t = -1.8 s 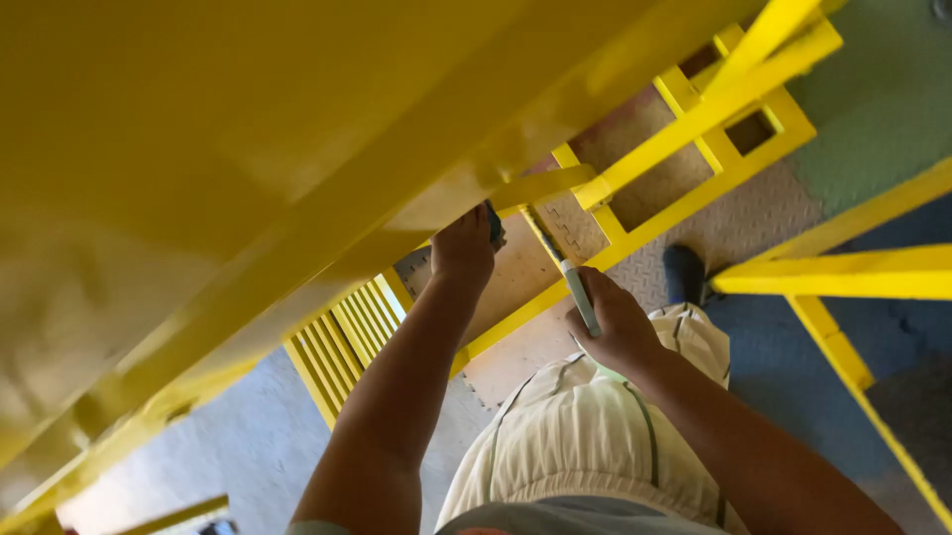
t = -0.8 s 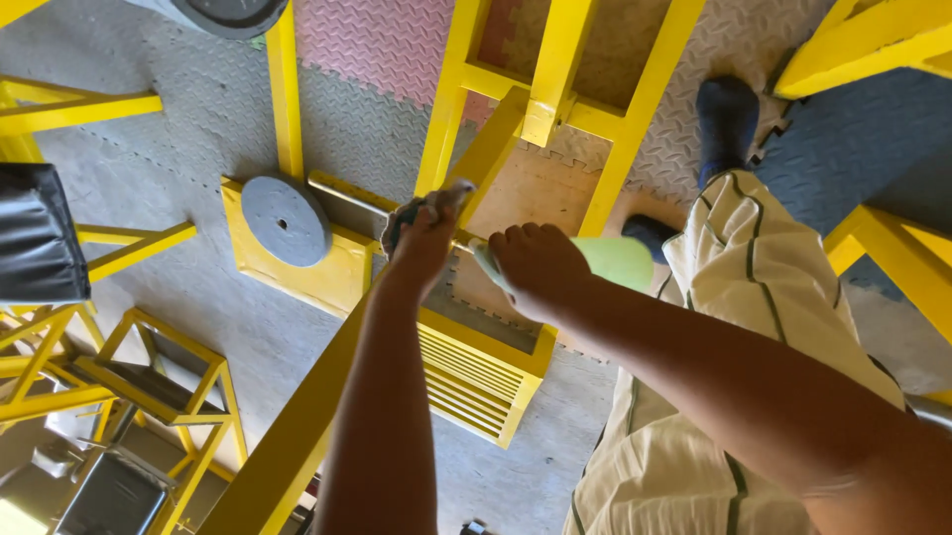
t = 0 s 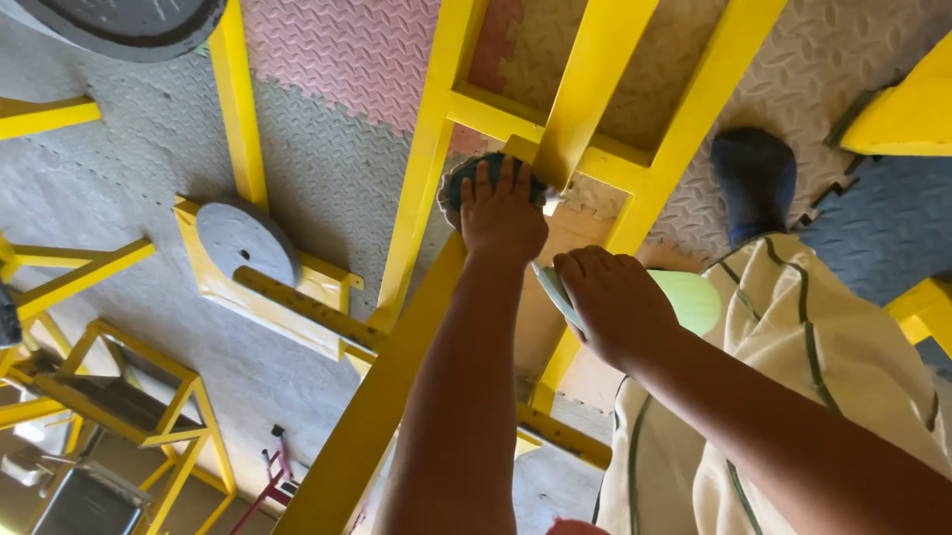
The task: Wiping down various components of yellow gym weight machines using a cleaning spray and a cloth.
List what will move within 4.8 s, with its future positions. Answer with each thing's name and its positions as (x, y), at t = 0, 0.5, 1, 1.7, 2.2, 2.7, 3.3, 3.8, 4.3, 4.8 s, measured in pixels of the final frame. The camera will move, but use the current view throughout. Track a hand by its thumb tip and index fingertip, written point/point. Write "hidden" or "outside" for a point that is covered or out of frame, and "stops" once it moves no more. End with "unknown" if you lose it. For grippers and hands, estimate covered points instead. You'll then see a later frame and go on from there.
blue and grey cleaning cloth: (491, 181) (480, 202) (485, 179) (477, 165) (431, 256) (395, 339) (473, 157) (569, 65) (521, 208) (560, 11)
pale green spray bottle: (632, 300) (624, 299) (574, 274) (567, 283) (568, 293) (545, 333) (620, 286) (650, 286) (607, 316) (657, 310)
left hand: (537, 204)/(523, 164) (483, 220)/(476, 210) (476, 190)/(479, 197) (479, 159)/(480, 156) (469, 272)/(452, 244) (457, 359)/(418, 308) (491, 183)/(462, 140) (609, 116)/(632, 62) (551, 234)/(509, 197) (600, 74)/outside
right hand: (578, 316)/(563, 271) (565, 308)/(555, 267) (516, 277)/(524, 251) (525, 296)/(515, 255) (527, 317)/(504, 271) (507, 378)/(470, 323) (598, 289)/(606, 236) (627, 281)/(639, 228) (589, 316)/(605, 266) (633, 301)/(656, 249)

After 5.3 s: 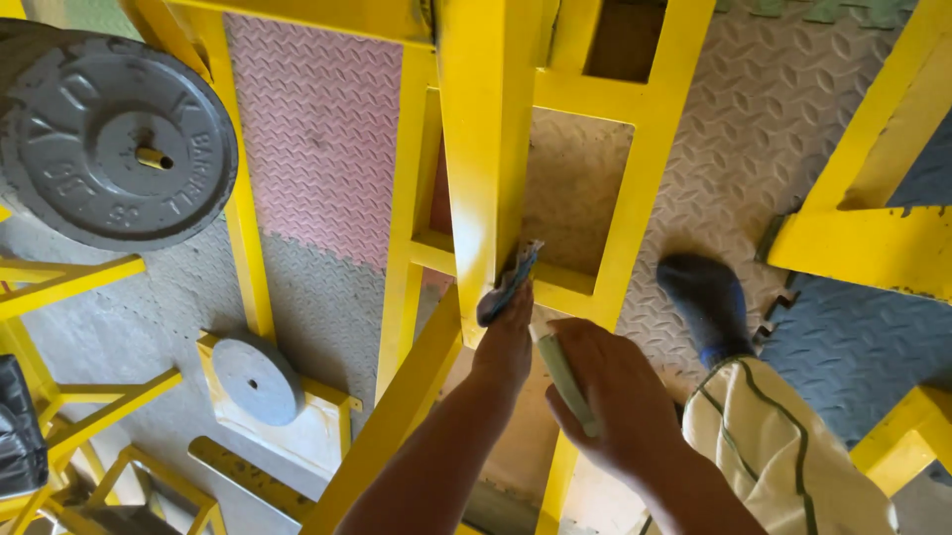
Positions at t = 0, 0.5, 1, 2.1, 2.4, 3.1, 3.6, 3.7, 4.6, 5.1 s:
blue and grey cleaning cloth: (509, 284) (517, 145) (510, 214) (604, 26) (543, 208) (560, 362) (504, 311) (511, 324) (511, 317) (555, 238)
pale green spray bottle: (574, 389) (591, 373) (616, 369) (684, 433) (685, 448) (659, 409) (598, 406) (576, 421) (600, 425) (623, 366)
left hand: (520, 332)/(513, 298) (520, 213)/(532, 153) (509, 272)/(509, 236) (576, 106)/(662, 16) (585, 269)/(567, 206) (578, 418)/(599, 383) (523, 360)/(516, 320) (519, 365)/(518, 325) (512, 311)/(516, 296) (544, 261)/(548, 238)
right hand: (554, 391)/(559, 324) (570, 367)/(574, 317) (593, 359)/(599, 310) (662, 417)/(670, 364) (649, 416)/(662, 359) (644, 406)/(654, 354) (579, 406)/(577, 355) (561, 425)/(559, 372) (544, 431)/(539, 396) (603, 368)/(608, 324)

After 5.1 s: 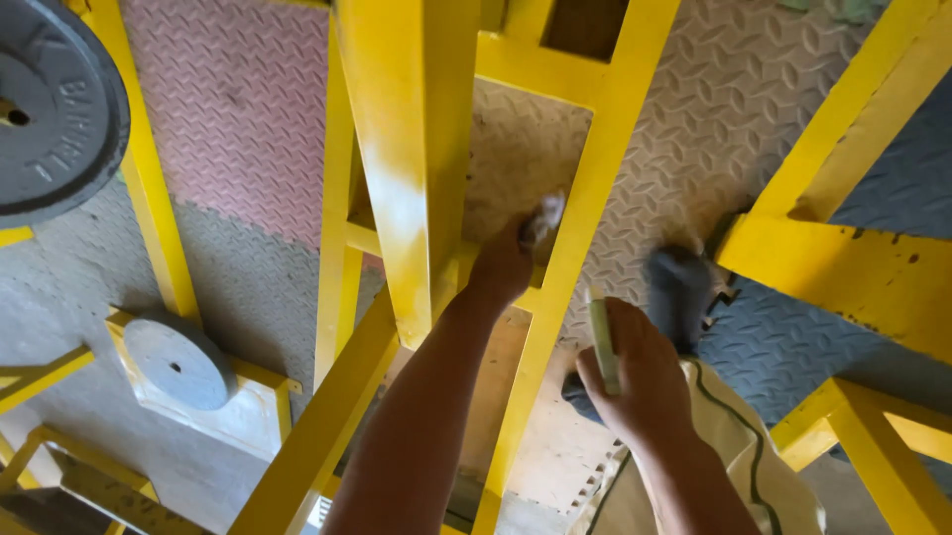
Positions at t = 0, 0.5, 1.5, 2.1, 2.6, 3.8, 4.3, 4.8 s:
blue and grey cleaning cloth: (541, 221) (579, 75) (547, 140) (559, 290) (539, 341) outside outside hidden
pale green spray bottle: (607, 349) (618, 393) (609, 361) (599, 364) (640, 517) outside hidden hidden
left hand: (528, 243)/(534, 221) (589, 114)/(579, 50) (583, 199)/(582, 142) (581, 314)/(571, 290) (538, 358)/(537, 325) outside outside unknown
right hand: (585, 350)/(596, 306) (608, 343)/(614, 312) (591, 349)/(599, 309) (577, 360)/(594, 307) (567, 515)/(575, 435) outside unknown

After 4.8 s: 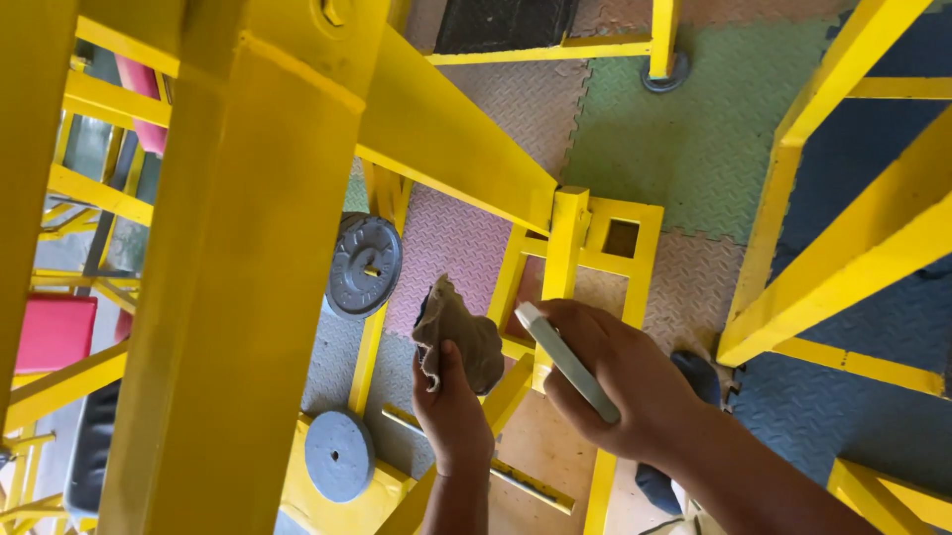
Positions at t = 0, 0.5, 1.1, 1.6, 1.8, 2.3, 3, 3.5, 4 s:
blue and grey cleaning cloth: (457, 339) (435, 251) (471, 233) (512, 224) (508, 227) (458, 173) (421, 299) (406, 486) outside
pale green spray bottle: (574, 369) (560, 331) (548, 319) (543, 310) (543, 308) (528, 331) (590, 433) outside outside
left hand: (449, 345)/(447, 329) (486, 306)/(468, 265) (497, 260)/(491, 224) (522, 263)/(525, 227) (519, 268)/(520, 237) (488, 228)/(477, 185) (413, 321)/(399, 282) (364, 497)/(355, 438) unknown
right hand: (551, 379)/(532, 314) (542, 340)/(530, 284) (535, 324)/(524, 281) (535, 316)/(521, 273) (534, 316)/(523, 274) (519, 340)/(503, 297) (576, 451)/(549, 387) outside/(562, 455) outside/(459, 494)

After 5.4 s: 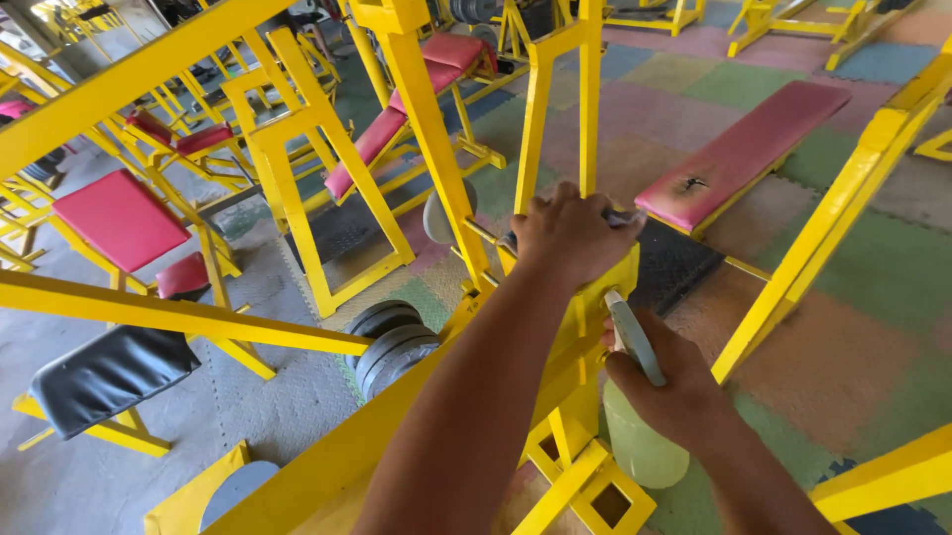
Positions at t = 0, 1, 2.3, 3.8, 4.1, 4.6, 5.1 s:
blue and grey cleaning cloth: (595, 226) (614, 241) (571, 274) outside outside outside (476, 509)
pale green spray bottle: (643, 398) (709, 437) (705, 469) outside outside outside outside
left hand: (644, 223)/(608, 205) (638, 274)/(637, 226) (596, 281)/(586, 298) outside outside outside (571, 509)/(489, 449)
right hand: (614, 357)/(611, 321) (672, 407)/(657, 357) (675, 465)/(643, 400) outside outside outside outside/(589, 472)

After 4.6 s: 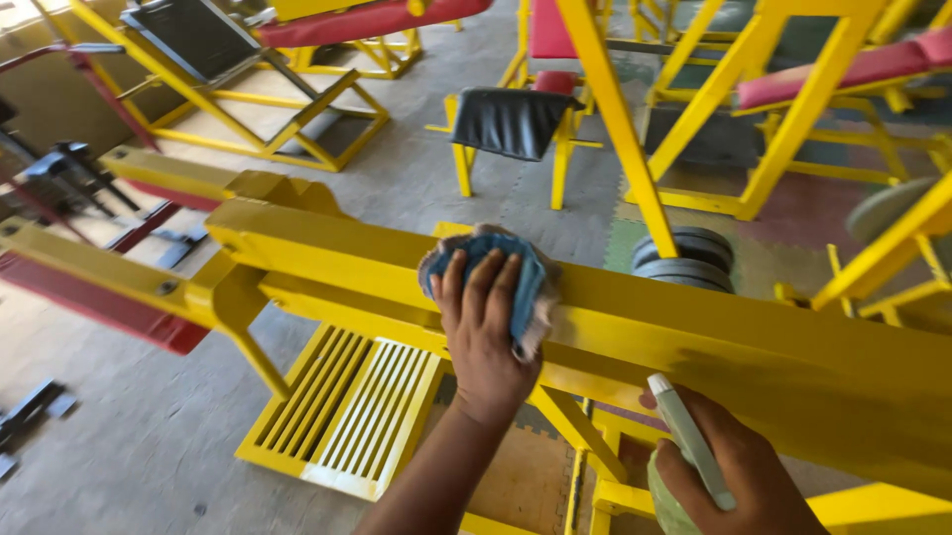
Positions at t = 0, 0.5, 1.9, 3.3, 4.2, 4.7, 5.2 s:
blue and grey cleaning cloth: (491, 287) (696, 308) (843, 327) (834, 461) outside outside outside
pale green spray bottle: (687, 461) (765, 489) outside outside outside outside outside
left hand: (533, 299)/(510, 251) (768, 382)/(754, 282) (871, 375)/(951, 306) (859, 427)/(864, 444) outside outside outside
right hand: (666, 453)/(670, 382) (749, 464)/(781, 403) (839, 526)/(910, 482) outside outside outside outside

